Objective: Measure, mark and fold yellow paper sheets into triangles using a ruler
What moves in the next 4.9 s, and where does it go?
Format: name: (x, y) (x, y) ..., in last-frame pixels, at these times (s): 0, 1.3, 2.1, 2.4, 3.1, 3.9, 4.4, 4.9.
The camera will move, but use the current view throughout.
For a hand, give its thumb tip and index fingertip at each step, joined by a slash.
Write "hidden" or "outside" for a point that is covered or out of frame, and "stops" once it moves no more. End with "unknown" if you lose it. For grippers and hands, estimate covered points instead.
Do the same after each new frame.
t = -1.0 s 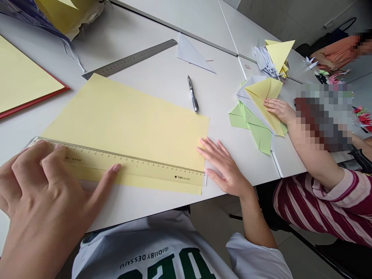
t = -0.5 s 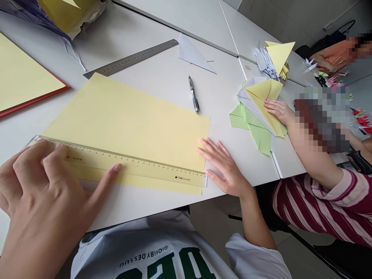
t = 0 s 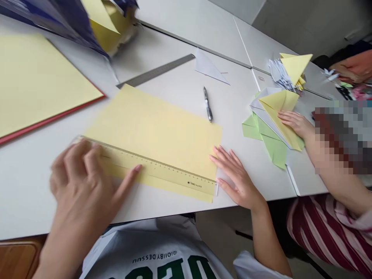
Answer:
clear plastic ruler: hidden (149, 187) (149, 181) (150, 181) (149, 178) hidden hidden (143, 166)
right hand: (219, 178)/(210, 157) (218, 186)/(208, 167) (217, 184)/(208, 165) (217, 184)/(208, 165) (217, 183)/(208, 164) (218, 177)/(215, 151) unknown

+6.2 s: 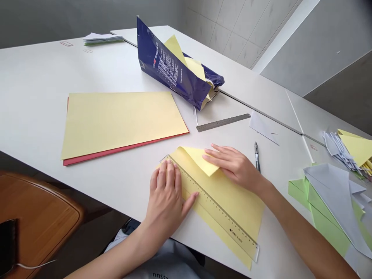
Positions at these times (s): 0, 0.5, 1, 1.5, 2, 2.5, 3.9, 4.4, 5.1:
yellow paper sheet: (220, 198) (221, 202) (221, 203) (218, 198) (220, 194) (220, 189) (219, 200) stops
clear plastic ruler: (209, 208) (209, 209) (210, 208) (207, 203) (208, 198) (206, 196) (210, 211) stops
left hand: (197, 191)/(179, 167) (196, 189)/(179, 167) (196, 188)/(179, 166) (193, 188)/(195, 164) (194, 187)/(194, 166) (192, 185)/(195, 165) (193, 189)/(194, 167) (192, 189)/(193, 168) (192, 189)/(190, 171)
right hand: (220, 163)/(202, 158) (223, 178)/(204, 177) (222, 180)/(205, 179) (222, 182)/(206, 177) (218, 188)/(206, 176) (217, 180)/(210, 165) (227, 173)/(221, 158) (203, 171)/(194, 157) (184, 168)/(173, 156)

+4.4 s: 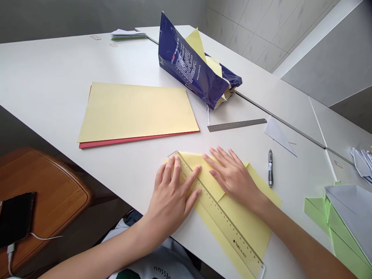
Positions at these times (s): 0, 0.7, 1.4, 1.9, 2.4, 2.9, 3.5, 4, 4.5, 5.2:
yellow paper sheet: (226, 205) (227, 203) (227, 204) (226, 204) (227, 203) (227, 203) (225, 198) (224, 195) stops
clear plastic ruler: (214, 213) (215, 214) (215, 214) (215, 214) (214, 214) (214, 211) (206, 202) stops
left hand: (197, 188)/(201, 167) (198, 188)/(197, 169) (197, 188)/(194, 171) (197, 188)/(194, 172) (198, 188)/(195, 168) (198, 187)/(195, 167) (199, 185)/(194, 167) (199, 185)/(194, 168) (199, 187)/(192, 167) (200, 187)/(197, 162)
right hand: (210, 171)/(203, 156) (191, 165)/(181, 152) (187, 170)/(179, 151) (188, 168)/(180, 151) (189, 170)/(180, 152) (190, 169)/(181, 152) (192, 164)/(182, 149) (191, 165)/(183, 148) (189, 168)/(183, 148) (237, 171)/(231, 154)

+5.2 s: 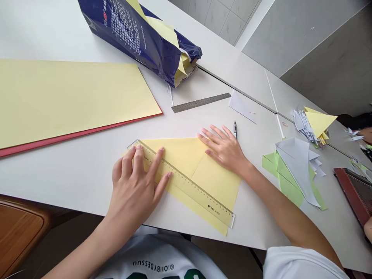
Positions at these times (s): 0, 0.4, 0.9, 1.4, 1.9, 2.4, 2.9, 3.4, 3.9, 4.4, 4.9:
yellow paper sheet: (195, 174) (194, 174) (193, 174) (200, 167) (202, 166) (198, 164) (195, 161) (195, 161) (199, 162) (199, 161) (190, 167)
clear plastic ruler: (183, 184) (183, 186) (155, 186) (141, 212) (131, 190) stops
black and silver pen: (235, 132) (235, 132) (235, 132) (235, 132) (235, 132) (235, 132) (235, 132) (235, 132) (242, 130) (250, 132) (250, 132)
left hand: (169, 175)/(162, 150) (168, 174)/(163, 150) (136, 172)/(132, 145) (159, 169)/(168, 141) (180, 160)/(182, 139) (168, 153)/(176, 143) (160, 158)/(153, 148) (157, 159)/(139, 148) (161, 159)/(130, 148) (205, 147)/(212, 137) (205, 158)/(201, 140)
right hand: (204, 151)/(198, 135) (215, 148)/(211, 133) (216, 148)/(210, 134) (218, 143)/(209, 133) (190, 153)/(189, 135) (185, 151)/(183, 134) (197, 143)/(199, 128) (200, 140)/(211, 125) (232, 142)/(229, 131) (238, 145)/(246, 148) (230, 150)/(217, 139)

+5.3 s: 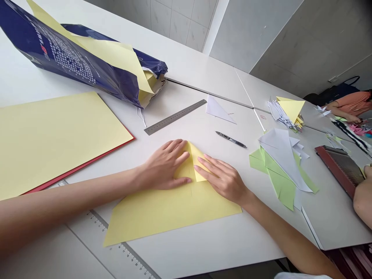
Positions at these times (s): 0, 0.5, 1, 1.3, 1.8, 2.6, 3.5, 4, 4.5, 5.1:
left hand: (193, 181)/(186, 160) (192, 180)/(185, 159) (192, 172)/(190, 146) (192, 173)/(190, 146) (192, 173)/(192, 145) (193, 174)/(192, 145) (193, 176)/(195, 148) (194, 176)/(194, 147) (193, 178)/(192, 152) (192, 176)/(192, 161)
right hand: (211, 174)/(194, 169) (207, 177)/(192, 171) (205, 179)/(191, 173) (202, 182)/(191, 173) (200, 188)/(190, 174) (199, 188)/(190, 173) (201, 189)/(191, 171) (200, 191)/(190, 172) stops

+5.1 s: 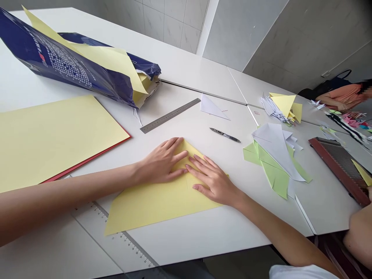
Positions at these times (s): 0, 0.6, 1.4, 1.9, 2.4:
left hand: (187, 170)/(187, 157) (189, 169)/(188, 149) (189, 171)/(187, 151) (189, 171)/(187, 149) (189, 171)/(186, 141)

